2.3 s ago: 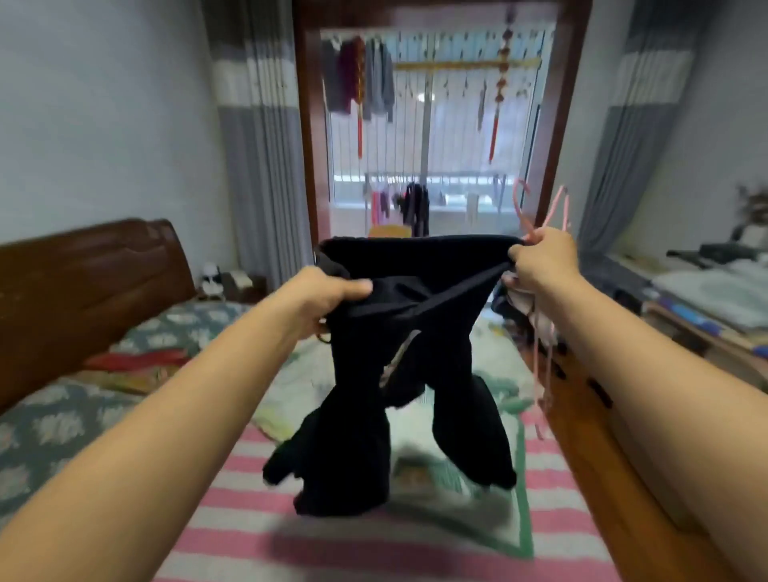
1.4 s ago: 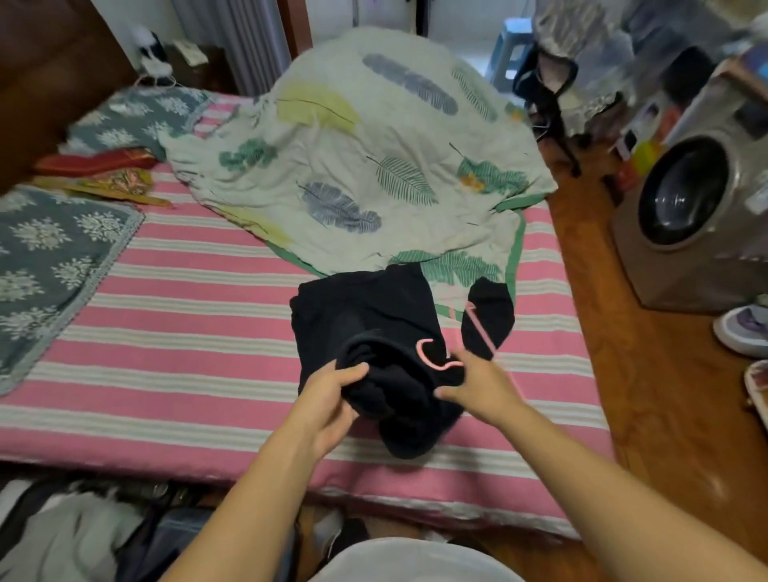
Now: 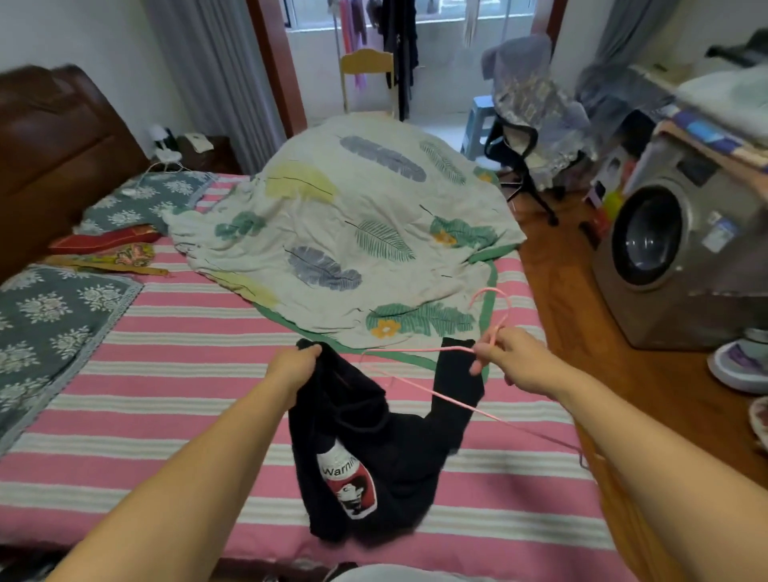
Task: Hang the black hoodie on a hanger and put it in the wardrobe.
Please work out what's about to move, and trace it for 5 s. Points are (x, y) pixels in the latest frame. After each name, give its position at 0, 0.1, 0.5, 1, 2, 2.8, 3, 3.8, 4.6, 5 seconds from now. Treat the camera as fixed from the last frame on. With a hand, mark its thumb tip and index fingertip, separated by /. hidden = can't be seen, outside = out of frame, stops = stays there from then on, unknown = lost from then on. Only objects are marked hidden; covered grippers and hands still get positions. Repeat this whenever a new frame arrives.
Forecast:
black hoodie with Warnings print: (366, 444) (368, 446) (383, 442) (359, 418) (347, 394) (300, 401) (315, 420) (258, 426) (271, 386) (268, 383)
pink plastic hanger: (474, 378) (469, 380) (427, 383) (450, 342) (431, 317) (389, 324) (352, 313) (242, 309) (231, 310) (277, 277)
left hand: (320, 347)/(314, 361) (330, 345)/(323, 360) (404, 375)/(400, 363) (283, 325)/(278, 336) (271, 336)/(276, 339) (172, 240)/(186, 250) (301, 315)/(278, 323) (194, 311)/(194, 341) (187, 325)/(202, 321) (247, 291)/(237, 307)
right hand: (477, 343)/(476, 362) (466, 352)/(470, 371) (421, 344)/(420, 370) (456, 301)/(456, 316) (451, 275)/(447, 289) (387, 282)/(388, 299) (332, 276)/(338, 297) (278, 433)/(281, 422) (345, 283)/(314, 257) (316, 214)/(279, 201)

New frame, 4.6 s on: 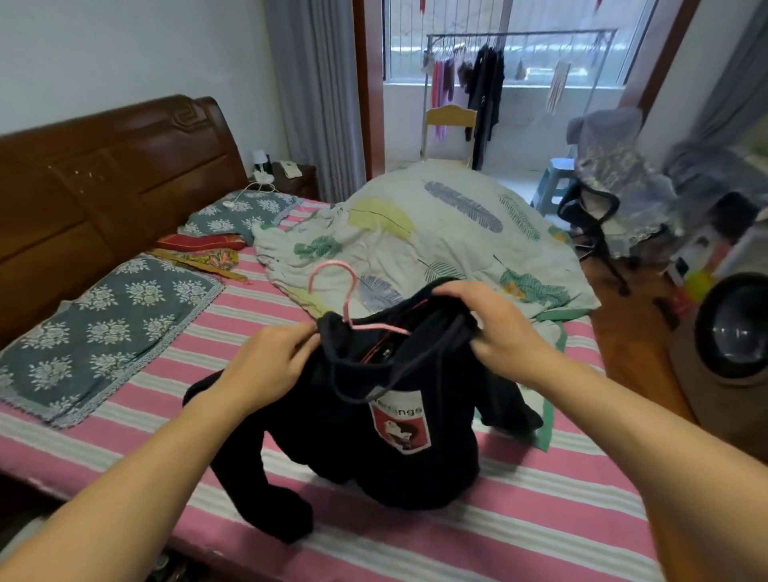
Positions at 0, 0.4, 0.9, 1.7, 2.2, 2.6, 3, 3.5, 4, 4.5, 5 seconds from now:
black hoodie with Warnings print: (378, 408) (383, 405) (371, 411) (332, 223) (334, 295) (318, 334) (272, 363) (289, 348) (356, 370) (201, 568) outside
pink plastic hanger: (354, 330) (403, 309) (340, 288) (320, 13) (338, 147) (290, 208) (272, 246) (316, 231) (368, 248) outside hidden
left hand: (317, 337)/(322, 335) (376, 316)/(361, 329) (307, 293)/(321, 292) (254, 5)/(264, 15) (289, 148)/(298, 148) (255, 222)/(271, 225) (248, 253)/(259, 262) (202, 263)/(206, 267) (269, 273)/(269, 271) outside unknown
right hand: (459, 324)/(438, 296) (452, 259)/(425, 244) (462, 307)/(486, 323) (438, 35)/(420, 51) (417, 171)/(398, 173) (383, 203)/(376, 197) (323, 250)/(344, 263) (392, 249)/(379, 238) (418, 277)/(413, 267) (166, 288)/(160, 286) outside

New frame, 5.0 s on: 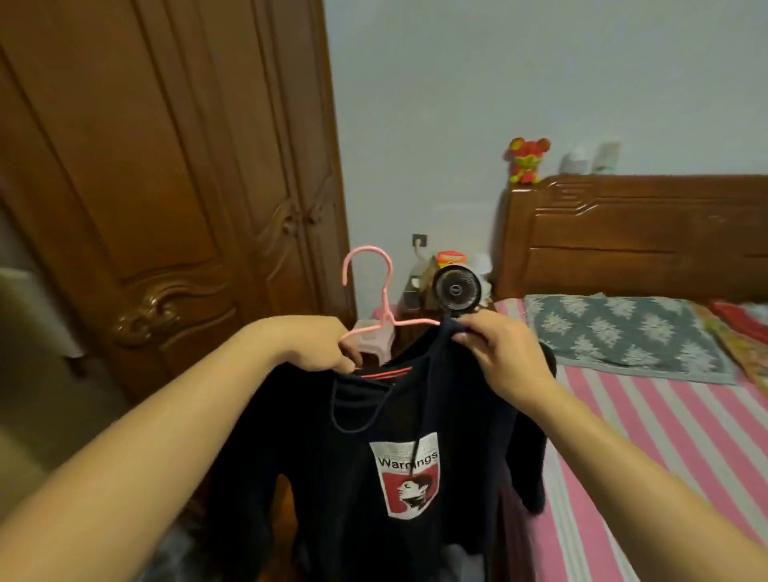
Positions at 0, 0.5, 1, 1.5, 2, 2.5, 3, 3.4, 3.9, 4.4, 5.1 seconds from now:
black hoodie with Warnings print: (390, 456) (334, 463) (349, 447) (338, 394) (335, 370) (312, 381) (304, 387) (237, 413) (38, 448) outside outside
pink plastic hanger: (386, 328) (347, 379) (317, 378) (320, 282) (306, 283) (234, 282) (213, 287) (112, 314) outside outside outside
left hand: (351, 365)/(360, 366) (306, 385)/(309, 388) (270, 387)/(275, 384) (275, 326)/(264, 319) (220, 275)/(231, 292) (186, 313)/(175, 322) (115, 337)/(102, 340) outside outside outside outside
right hand: (454, 337)/(452, 332) (381, 355)/(388, 377) (328, 368)/(334, 373) (335, 278)/(322, 281) (318, 279)/(300, 274) (310, 261)/(293, 261) (318, 268)/(311, 287) (276, 343)/(223, 320) (69, 360)/outside outside outside

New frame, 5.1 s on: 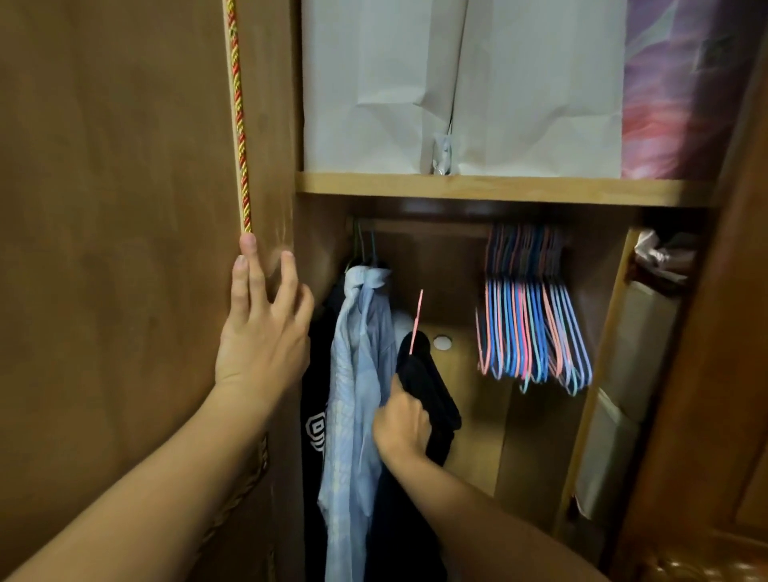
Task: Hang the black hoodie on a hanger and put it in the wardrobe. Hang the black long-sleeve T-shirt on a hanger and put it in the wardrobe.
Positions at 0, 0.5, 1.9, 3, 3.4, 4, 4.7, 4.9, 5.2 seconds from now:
black hoodie with Warnings print: (414, 468) (403, 414) (395, 408) (395, 408) (395, 408) hidden hidden hidden hidden
pink plastic hanger: (413, 342) (423, 245) (389, 258) (389, 258) hidden hidden hidden hidden hidden
pink plastic hanger: (481, 336) (481, 336) (493, 291) (436, 567) outside hidden hidden hidden hidden
left hand: (292, 315)/(287, 286) (290, 317)/(287, 290) (298, 338)/(285, 305) (399, 509)/(398, 478) outside unknown
right hand: (395, 403)/(397, 372) (416, 296)/(413, 277) (480, 320)/(489, 295) outside unknown

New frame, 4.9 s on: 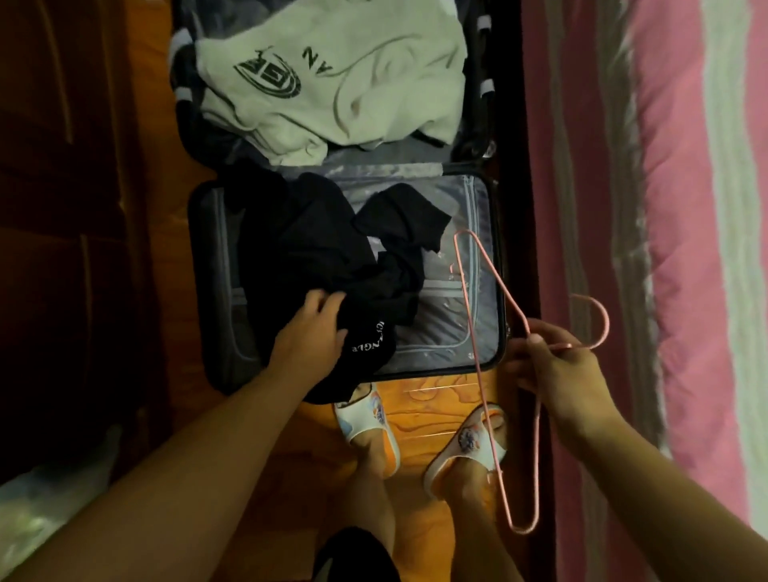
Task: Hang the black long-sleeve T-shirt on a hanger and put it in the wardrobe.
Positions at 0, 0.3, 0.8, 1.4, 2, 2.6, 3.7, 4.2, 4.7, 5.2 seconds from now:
pink plastic hanger: (506, 372) (504, 399) hidden hidden hidden outside hidden hidden hidden hidden
black long-sleeve T-shirt with RECTANGLE print: (330, 276) (320, 268) (544, 216) hidden hidden outside hidden hidden hidden hidden
left hand: (347, 326)/(341, 291) (358, 297)/(349, 290) unknown
right hand: (532, 335)/(520, 323) (529, 381)/(519, 368) unknown

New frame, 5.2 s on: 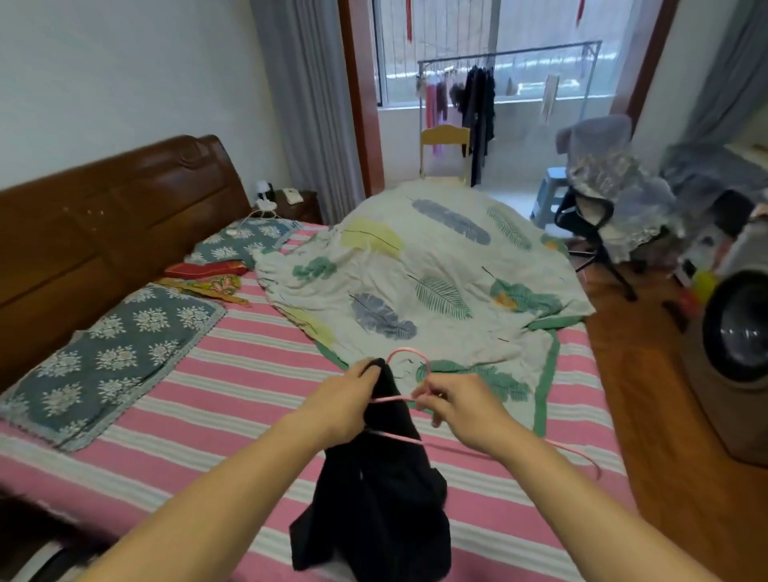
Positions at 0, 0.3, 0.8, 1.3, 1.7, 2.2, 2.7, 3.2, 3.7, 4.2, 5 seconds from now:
pink plastic hanger: (438, 420) (427, 369) (344, 335) (279, 334) (246, 386) (243, 366) (188, 393) (126, 401) outside outside hidden
black long-sleeve T-shirt with RECTANGLE print: (384, 492) (378, 454) (325, 468) (289, 496) (315, 469) (285, 485) (254, 531) (221, 514) (46, 573) outside hidden
left hand: (356, 406)/(377, 363) (365, 348)/(369, 339) (322, 324)/(328, 322) (244, 323)/(262, 325) (216, 389)/(226, 379) (219, 375)/(228, 361) (116, 427)/(110, 443) (38, 434)/(34, 435) outside unknown
right hand: (419, 401)/(419, 410) (411, 355)/(410, 358) (427, 326)/(424, 345) (354, 478)/(342, 473) (405, 331)/(392, 320) (271, 370)/(301, 367) (253, 357)/(252, 348) (289, 379)/(282, 336) (60, 396)/(64, 394) outside unknown

